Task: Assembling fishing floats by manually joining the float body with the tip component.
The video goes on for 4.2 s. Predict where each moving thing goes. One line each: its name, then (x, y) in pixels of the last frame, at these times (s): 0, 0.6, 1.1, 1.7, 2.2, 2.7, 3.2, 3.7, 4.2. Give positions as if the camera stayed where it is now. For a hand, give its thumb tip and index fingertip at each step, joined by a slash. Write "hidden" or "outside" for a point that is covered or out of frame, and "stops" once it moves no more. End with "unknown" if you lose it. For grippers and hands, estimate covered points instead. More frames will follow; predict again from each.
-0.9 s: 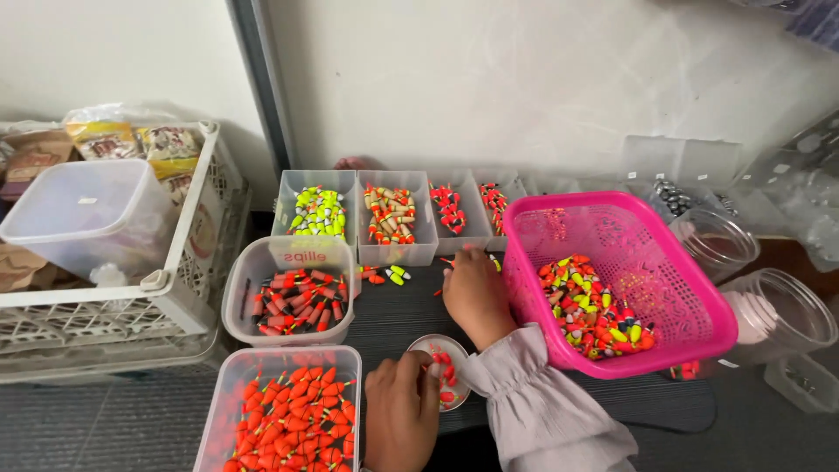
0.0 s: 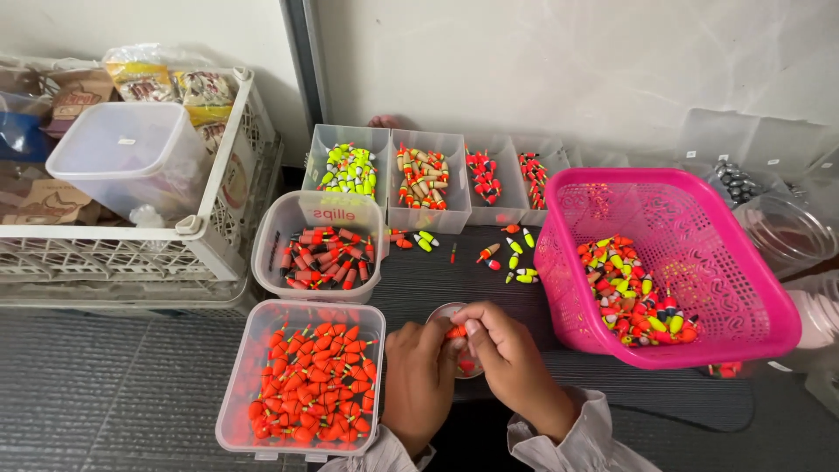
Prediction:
tan float with orange ends: (488, 252) (488, 252) (473, 272) (455, 296) (454, 328) (467, 330) (466, 331) hidden hidden
left hand: (456, 339)/(452, 333) (461, 344)/(460, 342) (449, 337)/(447, 331) (438, 329)/(441, 310) (452, 335)/(448, 326) (455, 335)/(460, 330) (451, 334)/(458, 330) (452, 330)/(440, 314) (451, 333)/(442, 311)
right hand: (470, 324)/(454, 321) (481, 327)/(463, 319) (461, 265)/(459, 245) (457, 301)/(459, 293) (465, 318)/(464, 323) (475, 323)/(476, 331) (476, 327)/(466, 320) (450, 225)/(452, 208) (495, 241)/(503, 223)

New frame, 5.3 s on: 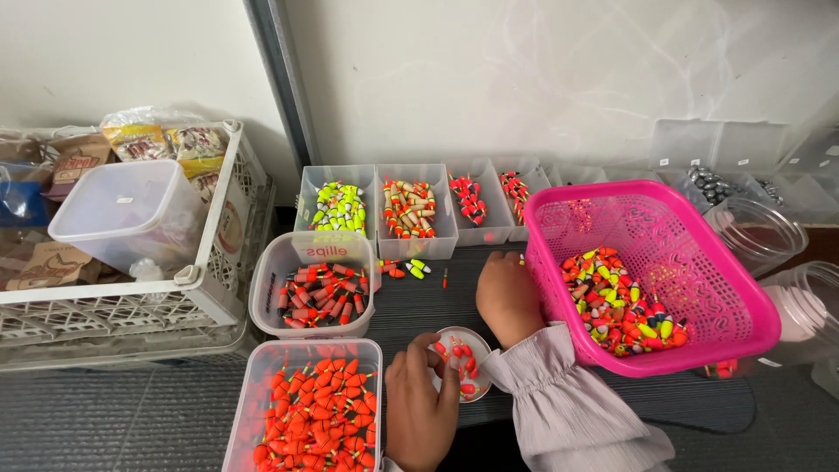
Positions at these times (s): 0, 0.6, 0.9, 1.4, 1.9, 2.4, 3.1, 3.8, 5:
red float with black tip: hidden hidden hidden (464, 363) (471, 372) (403, 307) hidden hidden hidden
yellow and orange fishing float: hidden hidden (390, 272) (390, 272) (390, 272) (390, 272) (401, 270) (528, 457) hidden
left hand: (451, 361)/(440, 341) (453, 359)/(441, 344) (449, 360)/(433, 342) (452, 368)/(456, 358) (456, 370)/(461, 366) (450, 368)/(440, 351) (440, 364)/(435, 364) (509, 450)/(501, 445) (461, 366)/(457, 355)
right hand: (497, 277)/(497, 267) (400, 283)/(396, 274) (413, 283)/(414, 284) (474, 363)/(476, 368) (484, 374)/(485, 375) (427, 310)/(427, 303) (415, 282)/(425, 288) (561, 450)/(563, 457) (512, 393)/(508, 373)

